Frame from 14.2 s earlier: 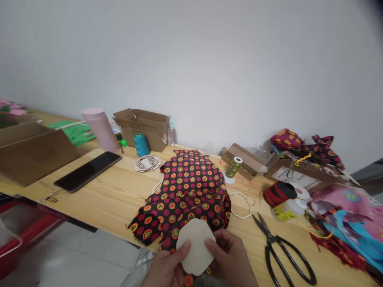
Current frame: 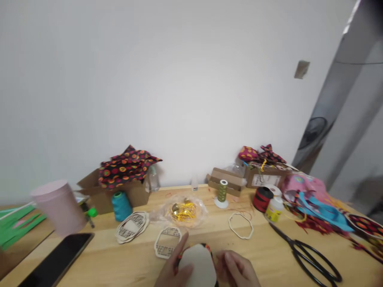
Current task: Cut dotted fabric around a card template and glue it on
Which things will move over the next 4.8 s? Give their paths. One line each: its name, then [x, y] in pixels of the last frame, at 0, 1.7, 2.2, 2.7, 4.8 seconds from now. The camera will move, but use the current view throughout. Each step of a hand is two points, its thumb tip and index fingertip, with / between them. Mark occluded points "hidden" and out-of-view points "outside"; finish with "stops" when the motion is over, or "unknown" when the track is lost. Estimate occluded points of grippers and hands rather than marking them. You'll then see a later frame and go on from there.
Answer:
small dotted fabric piece: hidden [243, 257] [252, 250] [252, 246] [231, 232]
right hand: [223, 252]/[214, 264] [258, 277]/[248, 279] [271, 266]/[266, 244] [265, 253]/[256, 247] unknown

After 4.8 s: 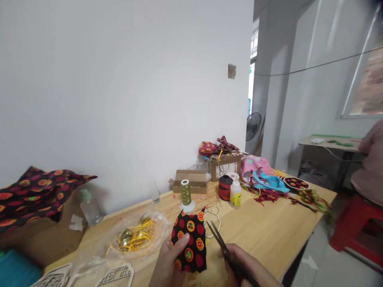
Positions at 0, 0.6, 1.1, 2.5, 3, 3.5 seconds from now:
small dotted fabric piece: [190, 239] [199, 251] [200, 250] [203, 257] [203, 258] [187, 252]
black scissors: hidden [234, 257] [256, 250] [264, 237] [265, 227] [212, 263]
left hand: [194, 232]/[192, 224] [203, 241]/[204, 236] [205, 241]/[203, 237] [210, 250]/[210, 244] [210, 248]/[210, 244] [194, 242]/[190, 235]

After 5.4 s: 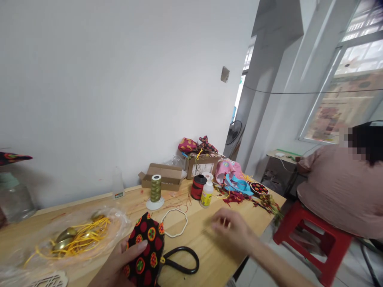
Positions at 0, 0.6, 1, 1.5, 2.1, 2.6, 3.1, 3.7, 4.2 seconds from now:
small dotted fabric piece: [145, 250] [129, 256] [134, 250] [140, 232] [167, 279] [171, 265] [168, 249] stops
beige card template: hidden hidden hidden hidden outside outside [134, 270] [117, 283] [97, 282]
black scissors: [171, 261] [197, 251] [216, 228] stops
white glue bottle with yellow label: [206, 194] [206, 194] [206, 194] [205, 181] [185, 201] [180, 202] [179, 201] [159, 228] [169, 208]
left hand: [155, 240]/[150, 234] [147, 237]/[150, 229] [149, 234]/[150, 228] [155, 234]/[154, 229] outside/[149, 276] outside/[143, 257] outside/[129, 240] outside/[106, 249] [71, 285]/[104, 241]
right hand: [212, 224]/[212, 222] [222, 258]/[211, 243] [211, 201]/[214, 193] [198, 182]/[201, 177] [176, 202]/[184, 192] [172, 205]/[179, 196] [173, 206]/[179, 197] [157, 237]/[155, 227] [159, 218]/[160, 204]

